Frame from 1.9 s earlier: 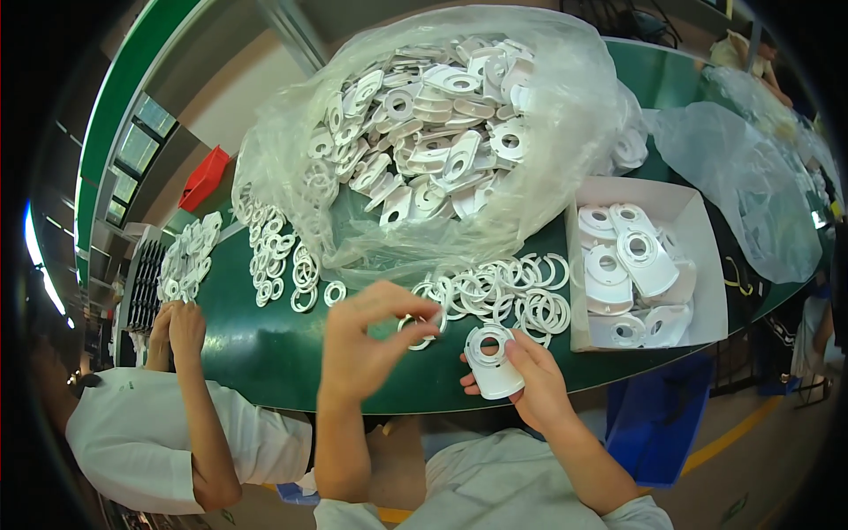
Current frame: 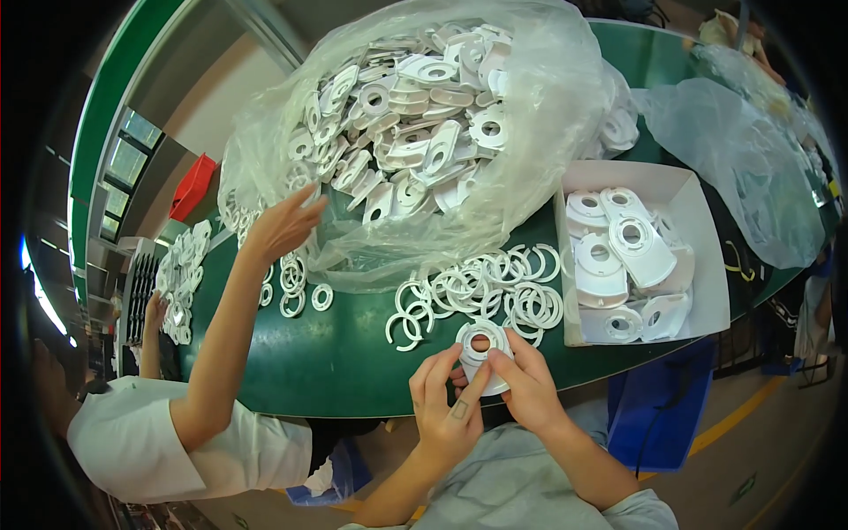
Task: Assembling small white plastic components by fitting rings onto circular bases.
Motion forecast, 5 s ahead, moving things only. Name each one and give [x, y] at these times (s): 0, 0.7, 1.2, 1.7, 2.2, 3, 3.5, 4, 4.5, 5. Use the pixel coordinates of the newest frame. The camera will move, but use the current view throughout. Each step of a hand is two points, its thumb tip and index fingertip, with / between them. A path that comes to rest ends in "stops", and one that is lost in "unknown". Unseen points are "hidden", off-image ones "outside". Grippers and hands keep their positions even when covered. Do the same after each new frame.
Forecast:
white plastic base plate: [485, 358] [493, 357] [490, 372] [481, 379] [482, 391] [475, 402] [478, 426] [481, 427] [494, 384] [499, 394]
white C-shaped ring: [480, 339] [490, 337] [489, 354] [477, 363] [480, 372] [472, 383] [479, 378] [485, 373] [490, 368] [495, 380]
left hand: [463, 388]/[488, 362] [460, 386]/[491, 363] [463, 365]/[465, 347] [461, 371]/[457, 350] [466, 377]/[467, 360] [457, 386]/[460, 372] [461, 426]/[462, 412] [464, 423]/[462, 411] [484, 399]/[476, 358] [490, 409]/[480, 373]
right hand: [492, 352]/[474, 335] [499, 348]/[480, 334] [501, 361]/[481, 351] [493, 358]/[471, 364] [485, 376]/[467, 381] [477, 387]/[466, 393] [486, 421]/[474, 406] [490, 426]/[477, 416] [501, 399]/[485, 362] [508, 408]/[493, 378]

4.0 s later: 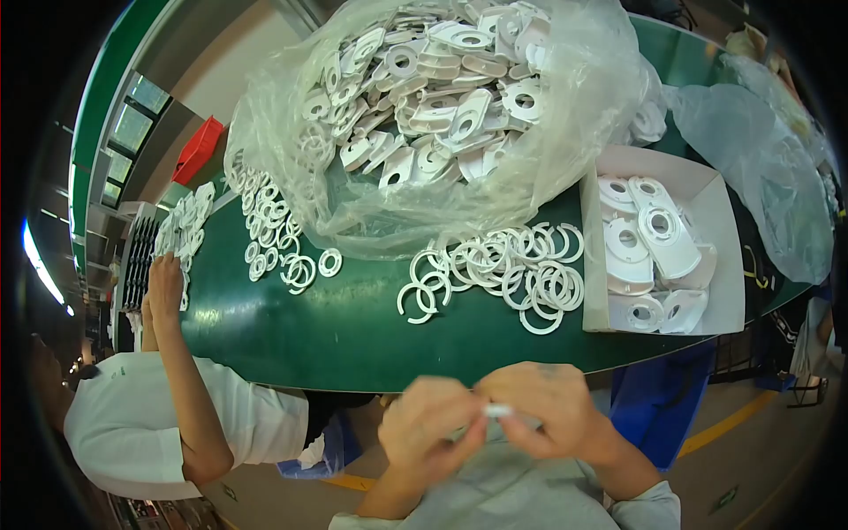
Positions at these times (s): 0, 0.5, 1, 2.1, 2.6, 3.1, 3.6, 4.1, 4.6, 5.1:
white plastic base plate: [497, 411] [509, 365] [514, 376] [662, 243] stops
white plastic base plate: hidden hidden hidden [432, 127] [441, 330] [474, 363] [535, 381] [507, 385] [504, 361] hidden
small white insert ring: hidden hidden hidden hidden hidden hidden [531, 367] [504, 370] [501, 346] hidden
left hand: [477, 405]/[479, 393] [497, 380]/[491, 336] [503, 391]/[496, 353] [405, 146]/[408, 131] [406, 322]/[410, 315] [453, 348]/[450, 319] [502, 366]/[516, 341] [489, 373]/[491, 348] [427, 320]/[420, 312] [408, 314]/[405, 307]
right hand: [506, 410]/[493, 398] [515, 381]/[500, 342] [522, 392]/[510, 359] [732, 149]/[731, 136] [731, 152]/[732, 155] [770, 199]/[762, 196] [552, 399]/[545, 385] [520, 387]/[519, 344] [509, 348]/[492, 338] unknown

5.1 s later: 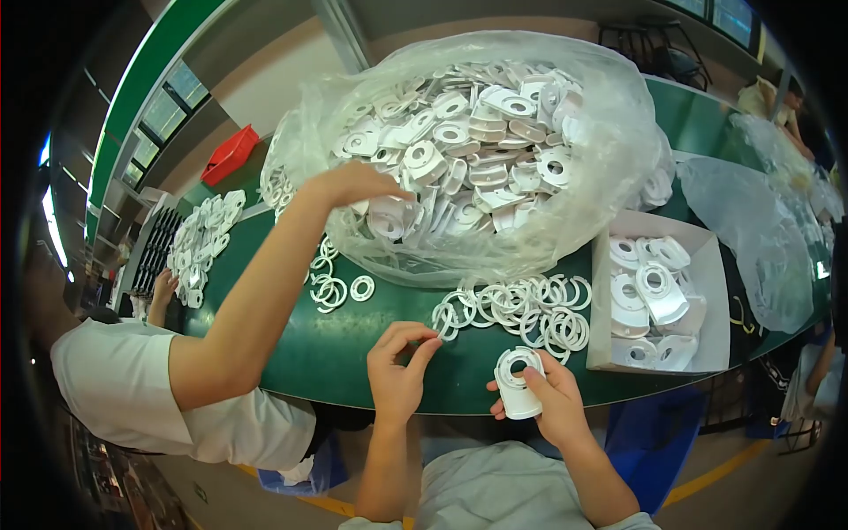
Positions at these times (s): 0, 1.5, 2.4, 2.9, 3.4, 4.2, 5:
white plastic base plate: hidden [515, 380] [515, 383] [519, 390] [516, 392] [514, 387] [669, 291]
white C-shaped ring: [444, 325] [509, 364] [514, 369] [520, 376] [516, 376] [512, 374] hidden
left hand: [435, 341]/[434, 335] [486, 357]/[490, 345] [481, 361]/[485, 347] [498, 381]/[501, 369] [498, 375]/[501, 357] [510, 397]/[511, 350] [468, 351]/[473, 332]

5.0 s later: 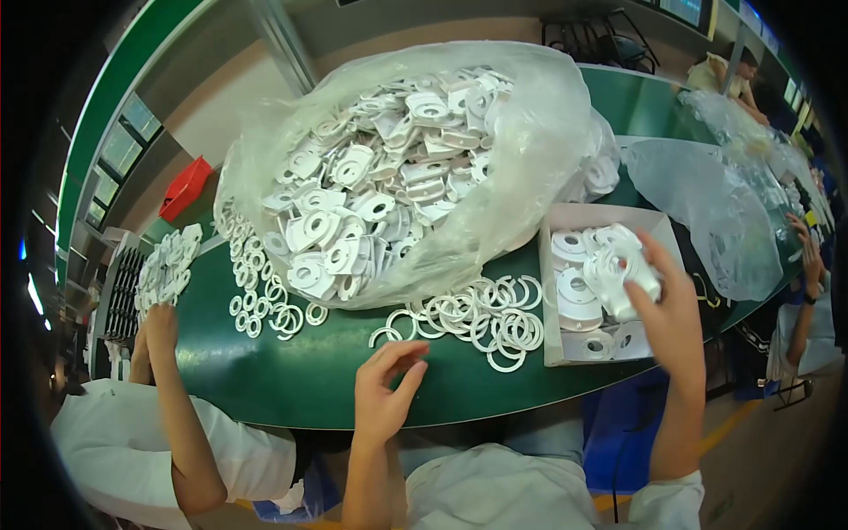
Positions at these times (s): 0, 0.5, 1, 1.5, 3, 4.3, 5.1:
white plastic base plate: [620, 278] [598, 285] [622, 301] stops
white plastic base plate: hidden hidden [392, 211] [374, 310] [506, 422] [465, 445] [468, 426]
small white insert ring: hidden hidden hidden hidden [511, 412] [462, 438] [464, 416]
left hand: [422, 363]/[424, 344] [419, 217]/[419, 194] [408, 219]/[394, 206] [362, 325]/[343, 290] [496, 433]/[485, 384] [454, 410]/[483, 406] [450, 411]/[453, 399]
right hand: [633, 290]/[636, 238] [604, 294]/[595, 261] [753, 258]/[740, 264] [679, 209]/[680, 202] [522, 405]/[527, 401] [480, 429]/[480, 424] [477, 414]/[469, 383]

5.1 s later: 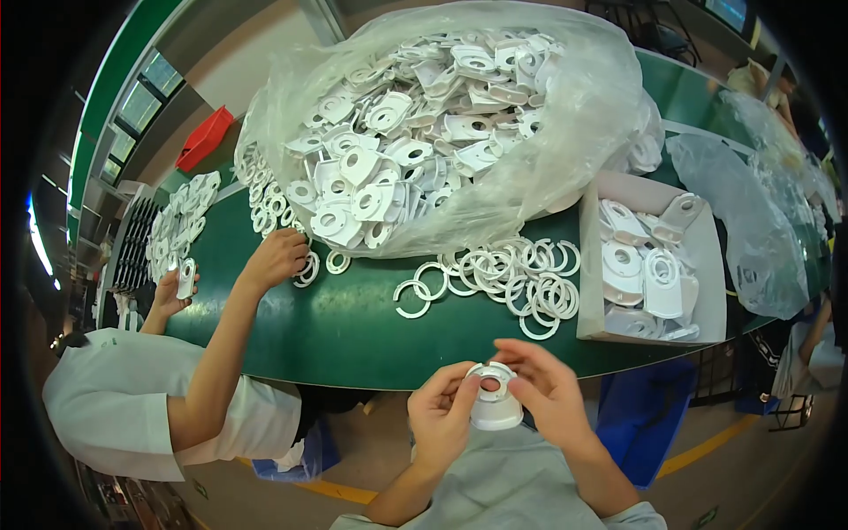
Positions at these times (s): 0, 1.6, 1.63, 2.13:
white plastic base plate: [493, 396] [503, 354] stops
small white insert ring: [490, 384] [498, 339] stops
white C-shaped ring: hidden [400, 284] [411, 296] [490, 331]
left hand: [476, 378]/[480, 365] [386, 271]/[391, 260] [396, 277]/[405, 266] [497, 319]/[495, 308]
right hand: [505, 384]/[499, 349] [511, 339]/[491, 333] [509, 336]/[489, 332] [522, 315]/[486, 326]

